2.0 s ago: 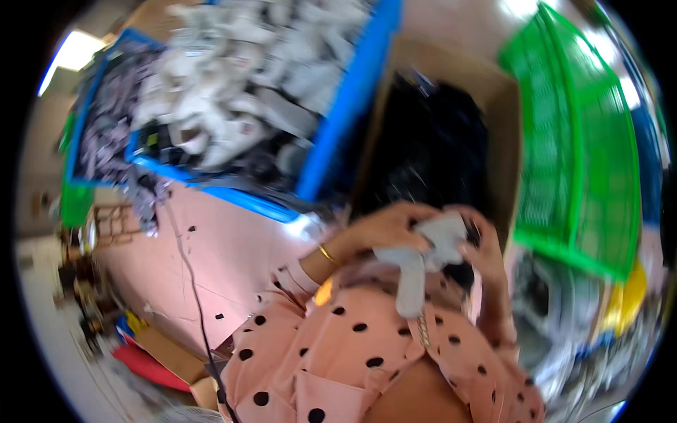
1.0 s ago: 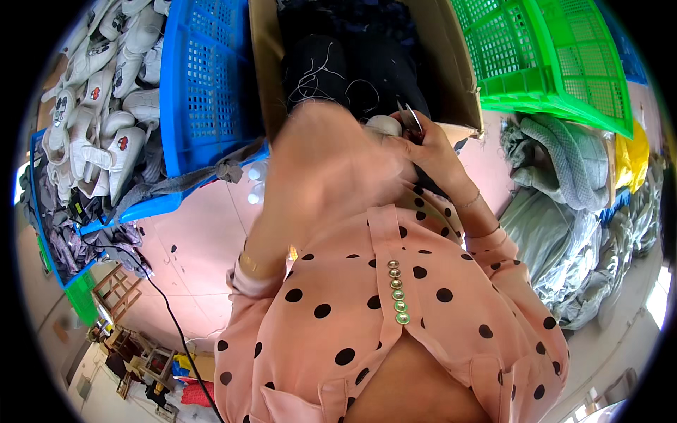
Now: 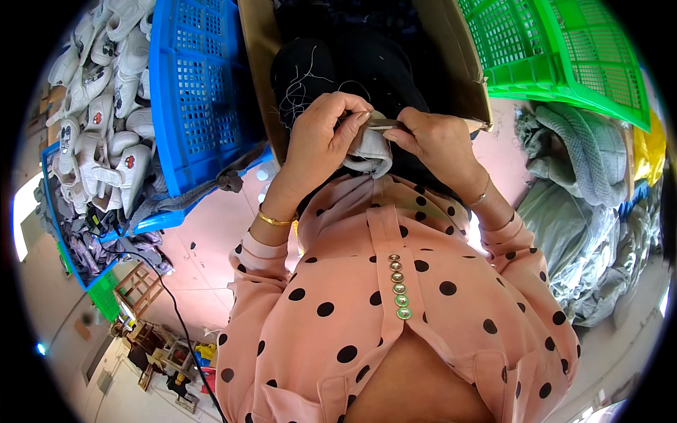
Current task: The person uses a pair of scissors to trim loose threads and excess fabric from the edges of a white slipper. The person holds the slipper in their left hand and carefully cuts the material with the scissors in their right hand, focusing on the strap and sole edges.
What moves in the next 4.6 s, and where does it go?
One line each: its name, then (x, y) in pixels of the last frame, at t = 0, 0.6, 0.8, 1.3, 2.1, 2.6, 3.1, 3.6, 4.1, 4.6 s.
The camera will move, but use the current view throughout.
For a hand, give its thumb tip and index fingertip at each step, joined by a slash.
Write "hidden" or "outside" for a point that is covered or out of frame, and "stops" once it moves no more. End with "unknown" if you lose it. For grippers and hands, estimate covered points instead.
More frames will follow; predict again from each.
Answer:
white slipper with strap: (370, 148) (372, 148) (379, 156) (391, 165) (384, 158) (382, 157) (382, 156) (394, 164) (398, 167) (384, 167)
small metal thread scissors: (387, 125) (393, 115) (400, 129) (426, 142) (416, 135) (413, 137) (413, 134) (415, 142) (416, 149) (404, 140)
left hand: (366, 115)/(363, 111) (333, 92)/(340, 97) (289, 87)/(289, 78) (380, 152)/(380, 140) (368, 142)/(362, 142) (356, 141)/(359, 143) (355, 113)/(360, 116) (391, 129)/(376, 153) (387, 129)/(382, 155) (349, 127)/(350, 112)
right hand: (385, 136)/(412, 130) (383, 129)/(388, 107) (388, 146)/(390, 123) (408, 159)/(401, 132) (396, 145)/(401, 123) (395, 148)/(398, 124) (394, 147)/(398, 123) (403, 154)/(407, 131) (413, 157)/(437, 145) (402, 147)/(428, 141)

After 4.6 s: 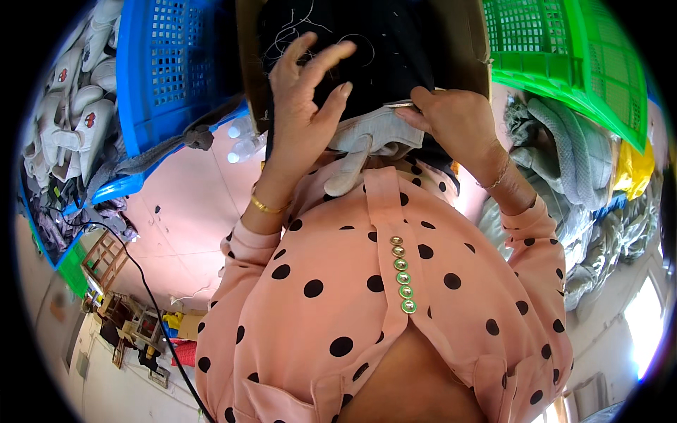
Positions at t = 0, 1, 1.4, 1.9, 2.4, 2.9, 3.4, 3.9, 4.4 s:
white slipper with strap: (379, 131) (374, 124) (357, 84) (352, 66) (355, 63) (348, 63) (340, 61) stops
small metal thread scissors: (404, 105) (397, 153) (409, 125) (408, 106) (402, 101) (404, 101) (414, 88) (405, 93) (405, 94)
left hand: (348, 81)/(352, 65) (363, 160)/(361, 146) (364, 134)/(354, 125) (366, 130)/(351, 124) (372, 132)/(356, 126) (370, 132)/(354, 123) (357, 123)/(342, 117) (365, 124)/(350, 114) (366, 125)/(352, 117)
right hand: (402, 112)/(430, 110) (393, 162)/(425, 155) (402, 138)/(437, 137) (399, 122)/(437, 121) (396, 119)/(429, 114) (396, 118)/(431, 113) (409, 103)/(437, 103) (394, 111)/(436, 107) (404, 110)/(449, 108)

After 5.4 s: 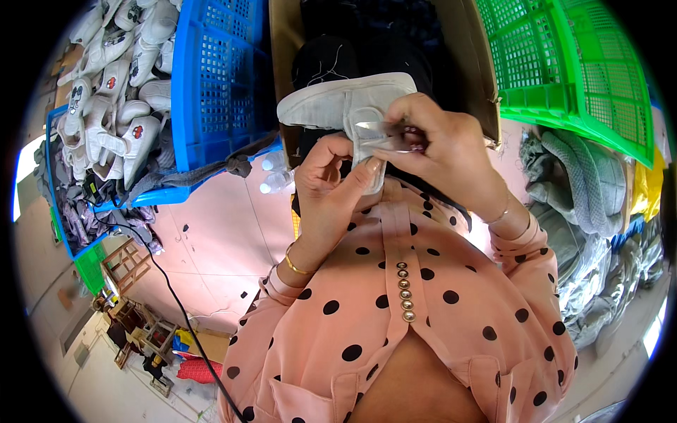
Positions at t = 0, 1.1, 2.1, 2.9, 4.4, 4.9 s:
white slipper with strap: (351, 106) (356, 105) (393, 103) (372, 159) stops
small metal thread scissors: (391, 136) (409, 151) (420, 127) (408, 145) (414, 128) (404, 122)
left hand: (378, 163)/(365, 153) (352, 149)/(355, 124) (356, 144)/(368, 112) (355, 135)/(362, 131) (337, 123)/(349, 131) (349, 126)/(357, 134)
right hand: (380, 153)/(398, 124) (400, 155)/(377, 114) (388, 139)/(386, 110) (399, 166)/(440, 149) (405, 150)/(444, 132) (400, 142)/(447, 135)

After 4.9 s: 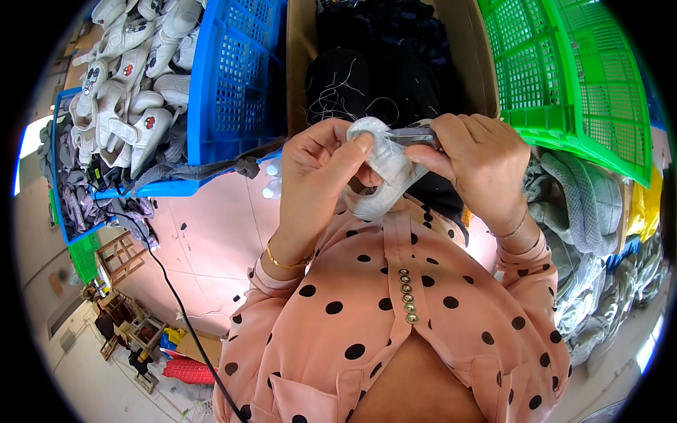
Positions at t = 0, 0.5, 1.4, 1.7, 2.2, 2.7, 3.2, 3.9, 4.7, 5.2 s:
small metal thread scissors: (414, 135) (430, 119) (421, 138) (441, 121) (420, 141) (420, 141) (413, 108) (422, 133) (426, 135) (420, 135)
right hand: (408, 153)/(453, 149) (414, 140)/(451, 143) (413, 152)/(452, 142) (430, 139)/(428, 146) (415, 158)/(461, 154) (417, 155)/(461, 154) (421, 103)/(441, 86) (409, 152)/(450, 135) (419, 154)/(454, 137) (401, 159)/(423, 136)

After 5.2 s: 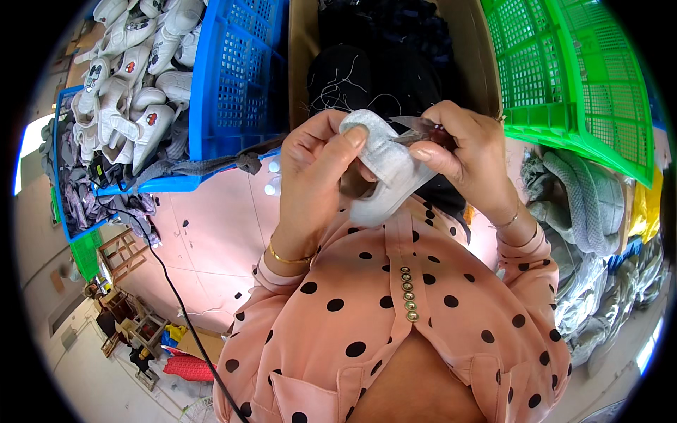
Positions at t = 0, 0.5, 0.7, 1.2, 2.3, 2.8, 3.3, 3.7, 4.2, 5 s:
white slipper with strap: (387, 174) (380, 214) (380, 229) (388, 233) (391, 231) (390, 232) (391, 232) (391, 232) (391, 233) (398, 232)
small metal thread scissors: (423, 131) (425, 147) (426, 153) (428, 166) (424, 163) (423, 168) (423, 167) (425, 168) (423, 168) (430, 169)
left hand: (356, 125)/(365, 131) (361, 137)/(372, 143) (366, 155)/(377, 162) (366, 156)/(376, 162) (369, 157)/(381, 166) (367, 158)/(378, 167) (366, 157)/(378, 166) (366, 158)/(376, 167) (364, 159)/(375, 170) (368, 157)/(380, 166)
right hand: (404, 155)/(426, 132) (411, 148)/(409, 175) (410, 162)/(407, 188) (415, 184)/(444, 169) (425, 177)/(460, 164) (424, 178)/(459, 164) (425, 185)/(462, 169) (427, 186)/(464, 170) (425, 182)/(460, 165) (424, 189)/(458, 172)

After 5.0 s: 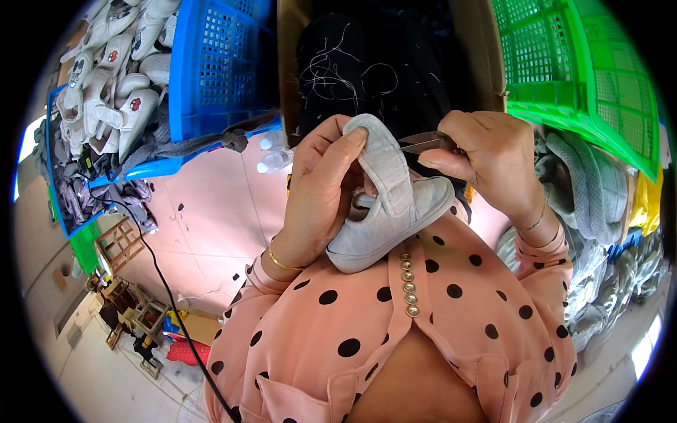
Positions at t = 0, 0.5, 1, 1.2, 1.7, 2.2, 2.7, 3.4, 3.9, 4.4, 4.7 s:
white slipper with strap: (391, 211) (389, 212) (386, 209) (384, 207) (381, 152) (367, 111) (379, 125) (390, 153) (383, 147) (384, 160) (387, 168)
small metal thread scissors: (428, 142) (421, 144) (441, 115) (404, 148) (424, 74) (429, 94) (433, 90) (430, 85) (427, 96) (414, 97) (413, 96)
left hand: (357, 127)/(371, 137) (354, 128)/(368, 138) (352, 126)/(366, 136) (355, 123)/(367, 134) (346, 102)/(358, 112) (331, 85)/(349, 86) (353, 98)/(343, 61) (382, 126)/(383, 116) (364, 111)/(369, 100) (362, 114)/(369, 96) (361, 114)/(370, 90)
right hand: (421, 163)/(459, 145) (421, 163)/(465, 149) (418, 153)/(441, 125) (396, 158)/(406, 127) (423, 85)/(424, 68) (391, 103)/(396, 63) (394, 103)/(395, 75) (407, 90)/(401, 100) (401, 121)/(430, 85) (402, 115)/(446, 104) (402, 112)/(447, 103)

